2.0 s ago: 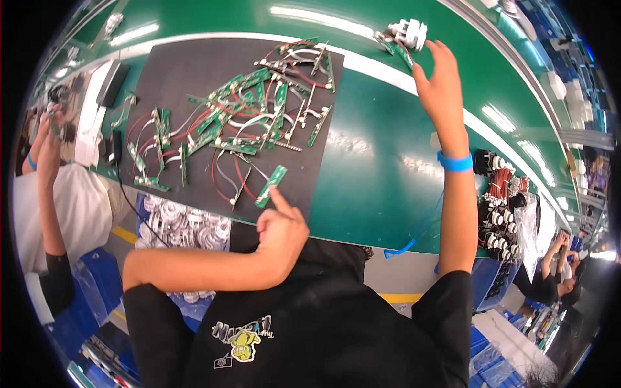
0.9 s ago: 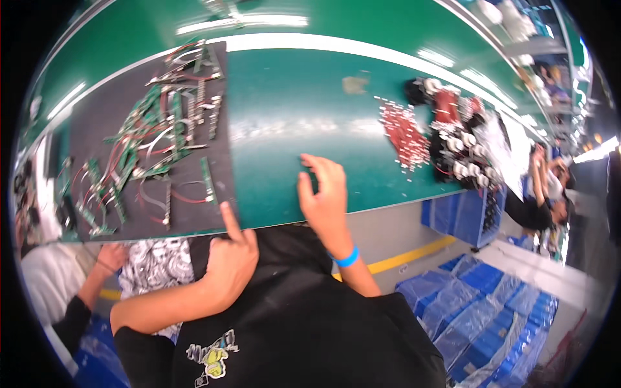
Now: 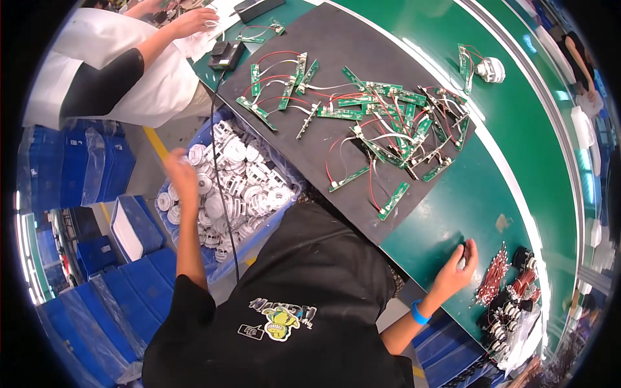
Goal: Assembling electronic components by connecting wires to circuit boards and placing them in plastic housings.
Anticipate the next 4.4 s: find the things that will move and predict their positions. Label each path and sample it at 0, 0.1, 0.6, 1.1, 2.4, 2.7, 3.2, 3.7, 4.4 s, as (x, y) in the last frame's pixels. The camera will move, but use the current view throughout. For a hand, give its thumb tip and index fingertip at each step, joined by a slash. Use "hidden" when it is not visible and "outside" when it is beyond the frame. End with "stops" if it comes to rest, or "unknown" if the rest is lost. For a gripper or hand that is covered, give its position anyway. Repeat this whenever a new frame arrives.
white round plastic housing: hidden hidden hidden (143, 166) (432, 237) stops
wired green circuit board pair: hidden hidden hidden (415, 129) (443, 253) (465, 277) (404, 293) (386, 246) (405, 244)
left hand: (188, 163)/(187, 147) (218, 172)/(215, 155) (224, 162)/(220, 147) (135, 171)/(152, 136) (403, 245)/(425, 225) (409, 299)/(431, 295) (371, 312)/(395, 290) (383, 208)/(400, 215) (403, 236)/(413, 226)
right hand: (464, 248)/(472, 241) (458, 239)/(468, 231) (394, 141)/(405, 128) (407, 143)/(411, 136) (457, 264)/(459, 265) (464, 295)/(468, 292) (447, 289)/(452, 281) (484, 268)/(487, 258) (415, 249)/(426, 247)

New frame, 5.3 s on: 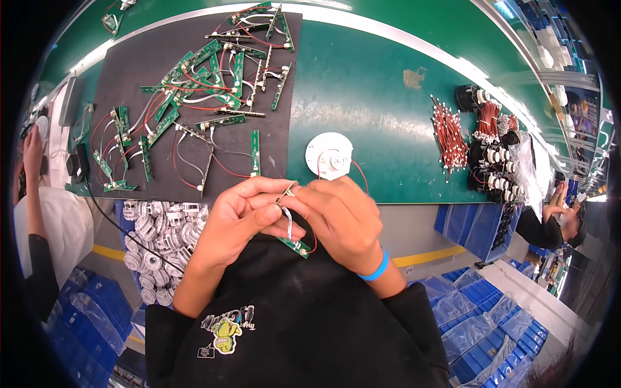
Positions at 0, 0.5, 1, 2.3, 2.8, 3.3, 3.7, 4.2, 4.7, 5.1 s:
white round plastic housing: (329, 155) (329, 155) (329, 155) (329, 155) (329, 155) (329, 155) (329, 155) (351, 47) outside outside
wired green circuit board pair: (288, 215) (293, 218) (282, 230) (303, 209) (300, 219) (297, 209) (307, 207) (373, 20) outside outside
left hand: (273, 207)/(289, 184) (280, 208)/(292, 184) (278, 214)/(291, 199) (292, 184)/(308, 159) (293, 195)/(308, 168) (287, 185)/(301, 159) (298, 189)/(311, 163) (190, 183)/(191, 163) (160, 249)/(165, 244) (171, 200)/(153, 194)
right hand: (294, 202)/(302, 190) (309, 200)/(309, 193) (301, 212)/(298, 195) (311, 192)/(320, 181) (313, 194)/(312, 189) (308, 194)/(310, 184) (314, 191)/(316, 184) (387, 17)/(370, 3) (307, 47)/(315, 33) (315, 38)/(318, 37)

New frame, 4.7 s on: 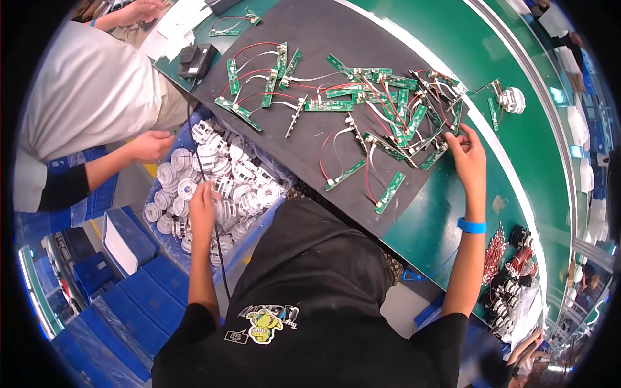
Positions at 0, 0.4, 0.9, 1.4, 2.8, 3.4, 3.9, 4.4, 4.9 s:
white round plastic housing: hidden hidden (229, 162) (230, 170) (272, 90) (520, 217) (505, 231) stops
white round plastic housing: hidden hidden hidden hidden (435, 145) (500, 226) (510, 227) stops
wired green circuit board pair: hidden hidden (458, 152) (458, 152) (443, 187) (450, 206) (453, 208) (450, 223) (449, 216)
wired green circuit board pair: (454, 116) (460, 121) (466, 193) (452, 171) (447, 218) (445, 231) (445, 239) (446, 245) (448, 237)
left hand: (211, 186)/(217, 186) (246, 154)/(235, 135) (228, 173)/(215, 150) (226, 186)/(213, 162) (238, 88)/(296, 37) (514, 236)/(515, 212) (432, 195)/(461, 203) (442, 223)/(450, 226) (456, 208)/(453, 206)
right hand: (455, 135)/(463, 127) (466, 134)/(465, 133) (463, 224)/(470, 222) (455, 188)/(465, 179) (449, 235)/(452, 231) (429, 232)/(440, 230) (429, 234)/(438, 232) (432, 243)/(438, 247) (426, 236)/(436, 231)

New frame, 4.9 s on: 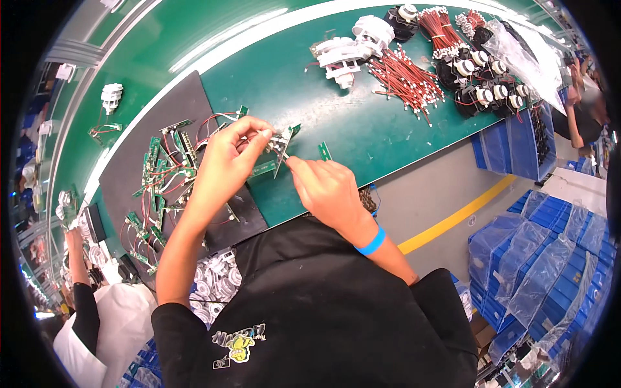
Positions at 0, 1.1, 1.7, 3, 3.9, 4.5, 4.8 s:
white round plastic housing: (340, 60) (340, 60) (340, 60) (335, 67) (274, 178) (278, 171) (278, 171)
wired green circuit board pair: (279, 144) (254, 159) (247, 152) (256, 209) (261, 202) (260, 226) (264, 225)
wired green circuit board pair: (291, 163) (288, 127) (272, 98) stops
left hand: (267, 136)/(270, 135) (248, 143)/(255, 119) (228, 128)/(237, 124) (247, 214)/(241, 194) (236, 200)/(246, 196) (238, 215)/(248, 186) (244, 217)/(253, 189)
right hand: (298, 175)/(294, 164) (286, 177)/(291, 172) (313, 164)/(323, 159) (349, 68)/(356, 66) (293, 145)/(281, 132) (264, 202)/(257, 194) (272, 213)/(262, 205)

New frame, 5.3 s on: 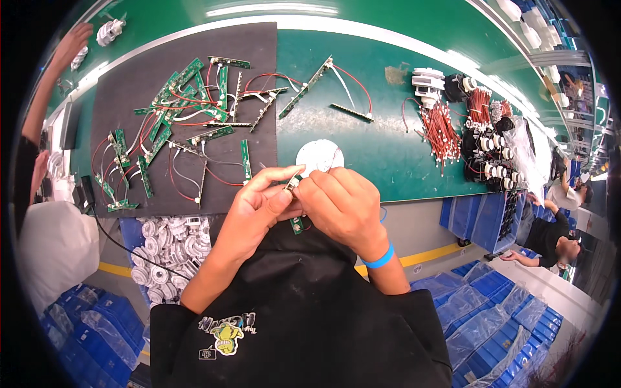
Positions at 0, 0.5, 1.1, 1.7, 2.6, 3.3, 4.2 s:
wired green circuit board pair: (294, 199) (294, 206) (296, 208) (295, 209) (292, 213) (283, 225) (288, 203)
left hand: (284, 190)/(298, 168) (282, 192)/(297, 173) (281, 192)/(297, 174) (285, 195)/(298, 175) (285, 203)/(299, 183) (288, 214)/(299, 200) (269, 170)/(300, 172)
right hand: (307, 195)/(305, 184) (311, 198)/(306, 189) (310, 195)/(308, 187) (310, 199)/(305, 188) (303, 202)/(308, 186) (301, 214)/(301, 198) (366, 196)/(376, 187)

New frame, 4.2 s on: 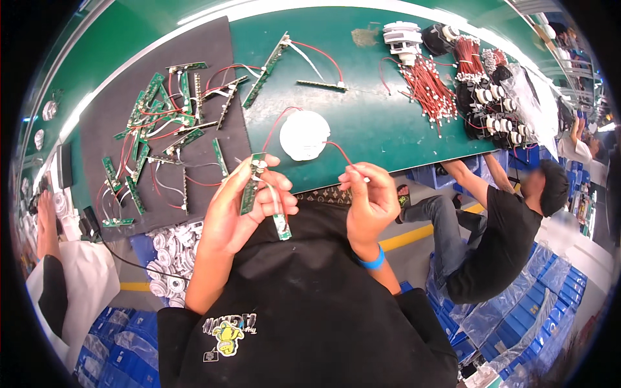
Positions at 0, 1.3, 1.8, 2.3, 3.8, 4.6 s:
white round plastic housing: (403, 41) (403, 41) (403, 41) (403, 41) (395, 36) (268, 130)
wired green circuit board pair: (264, 194) (274, 193) (270, 203) (149, 34) stops
left hand: (238, 164)/(273, 160) (275, 182)/(289, 155) (270, 183)/(280, 155) (299, 179)/(273, 113) (368, 30)/(393, 17) (287, 150)/(255, 109)
right hand: (350, 173)/(360, 161) (293, 190)/(294, 179) (289, 183)/(292, 179) (334, 157)/(332, 135) (384, 155)/(402, 127) (418, 173)/(416, 157)

